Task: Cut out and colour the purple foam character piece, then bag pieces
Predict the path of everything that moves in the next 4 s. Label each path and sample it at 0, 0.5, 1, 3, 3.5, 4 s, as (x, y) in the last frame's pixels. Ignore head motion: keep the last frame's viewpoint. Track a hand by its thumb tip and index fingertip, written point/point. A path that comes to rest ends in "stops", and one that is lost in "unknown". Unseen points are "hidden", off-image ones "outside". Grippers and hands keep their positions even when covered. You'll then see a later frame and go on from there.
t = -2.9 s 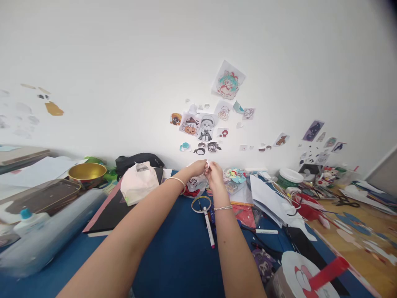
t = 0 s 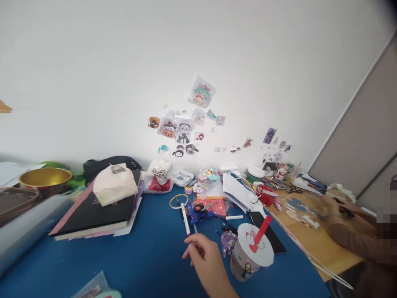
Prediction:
cartoon cup with red straw: (249, 253) (249, 253) (249, 253) (249, 253) (252, 251) (223, 261)
white paper sheets: (238, 191) (238, 191) (238, 191) (236, 187) (246, 178) (250, 179)
right hand: (191, 244)/(183, 243) (187, 230)/(184, 227) outside (238, 199)/(235, 191) (262, 186)/(259, 184) (264, 191)/(265, 185)

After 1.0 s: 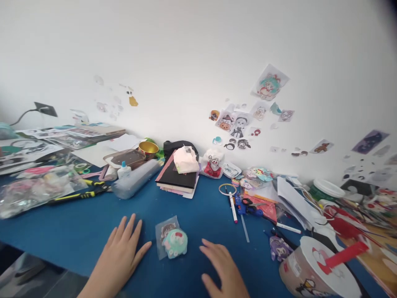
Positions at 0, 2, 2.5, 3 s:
cartoon cup with red straw: (316, 272) (316, 272) (316, 267) (277, 256)
white paper sheets: (297, 203) (295, 193) (314, 186) (324, 188)
right hand: (205, 274)/(198, 249) (295, 208)/(292, 197) (342, 202)/(335, 199) (350, 209)/(351, 202)

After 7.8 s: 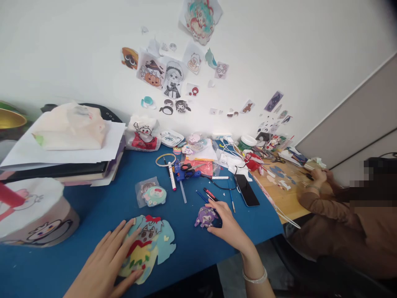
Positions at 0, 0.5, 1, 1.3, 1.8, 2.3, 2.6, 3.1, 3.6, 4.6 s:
purple foam character piece: (206, 217) (206, 211) (177, 202) (175, 196) (174, 196) (172, 194) (173, 200) (174, 195) (184, 191) (166, 197)
left hand: (139, 263)/(142, 230) (140, 261)/(141, 228) (173, 200)/(180, 197) (168, 196)/(176, 191) (166, 198)/(174, 191) (165, 198)/(172, 190) (167, 203)/(174, 192) (171, 206)/(166, 212) (159, 199)/(159, 209) (164, 198)/(164, 209)
right hand: (213, 228)/(208, 199) (210, 219)/(208, 195) (179, 214)/(182, 188) (181, 208)/(184, 187) (179, 205)/(180, 188) (172, 205)/(178, 186) (184, 195)/(182, 195) (186, 193)/(184, 195) (197, 190)/(195, 192) (175, 205)/(174, 208)

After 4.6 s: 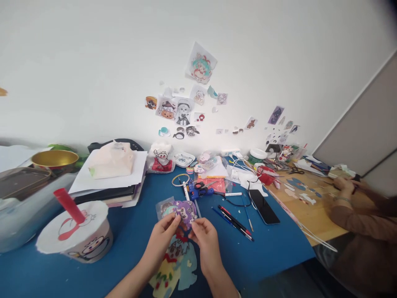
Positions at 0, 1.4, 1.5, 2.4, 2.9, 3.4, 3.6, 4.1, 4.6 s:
purple foam character piece: (185, 214) (177, 212) (178, 211) (170, 205) (167, 207) (171, 213) (171, 214) (173, 218) (174, 217)
black-handled scissors: (200, 186) (200, 186) (200, 186) (207, 188) (213, 194) (190, 222) (188, 228) (187, 230) (186, 230)
left hand: (183, 215)/(184, 226) (178, 213)/(178, 222) (178, 212)/(180, 222) (172, 198)/(171, 210) (171, 201)/(172, 210) (174, 207)/(172, 216) (174, 207)/(174, 216) (177, 210)/(175, 218) (177, 210)/(175, 218)
right hand: (193, 221)/(193, 224) (264, 234)/(263, 242) (253, 229)/(255, 224) (207, 191)/(206, 192) (214, 197)/(214, 189) (184, 234)/(185, 223) (184, 243)/(185, 233) (184, 241)/(178, 231) (183, 245)/(183, 239)

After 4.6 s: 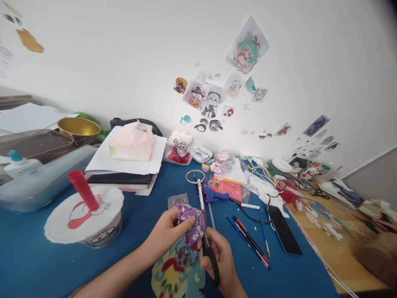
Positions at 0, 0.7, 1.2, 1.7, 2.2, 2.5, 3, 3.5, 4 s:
purple foam character piece: (192, 223) (191, 226) (190, 226) (190, 227) (190, 228) (189, 229) (190, 231) stops
black-handled scissors: (207, 248) (206, 250) (204, 253) (203, 254) (202, 255) (202, 256) (200, 258) (199, 259) (197, 262)
left hand: (197, 217)/(192, 223) (198, 219)/(192, 226) (198, 220)/(192, 227) (198, 221)/(193, 229) (198, 223)/(193, 231) (199, 224)/(194, 232) (198, 226)/(193, 234) (199, 227)/(192, 235) (199, 230)/(191, 235)
right hand: (204, 267)/(198, 251) (202, 270)/(198, 249) (200, 272)/(197, 251) (200, 277)/(197, 253) (200, 279)/(197, 254) (200, 281)/(196, 254) (198, 283)/(197, 256) stops

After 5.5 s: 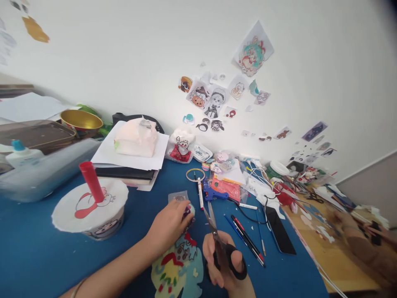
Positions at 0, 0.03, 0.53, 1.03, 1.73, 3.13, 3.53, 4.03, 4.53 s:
purple foam character piece: (187, 214) (187, 214) (185, 216) (182, 218) (182, 218) (198, 239) (199, 241) (198, 241) (199, 245)
black-handled scissors: (220, 247) (220, 247) (214, 241) (223, 226) (230, 228) (215, 247) (217, 247) stops
left hand: (192, 211)/(192, 207) (191, 211)/(193, 203) (197, 216)/(195, 229) (202, 128)/(198, 123) (203, 159)/(196, 158) (207, 218)/(198, 222) (208, 219)/(200, 225) stops
right hand: (238, 254)/(210, 252) (238, 253)/(211, 253) (232, 237)/(205, 244) (212, 228)/(214, 220) (221, 225)/(220, 218) (203, 248)/(202, 244) (198, 255)/(197, 241) (209, 257)/(202, 248) (211, 261)/(199, 242)

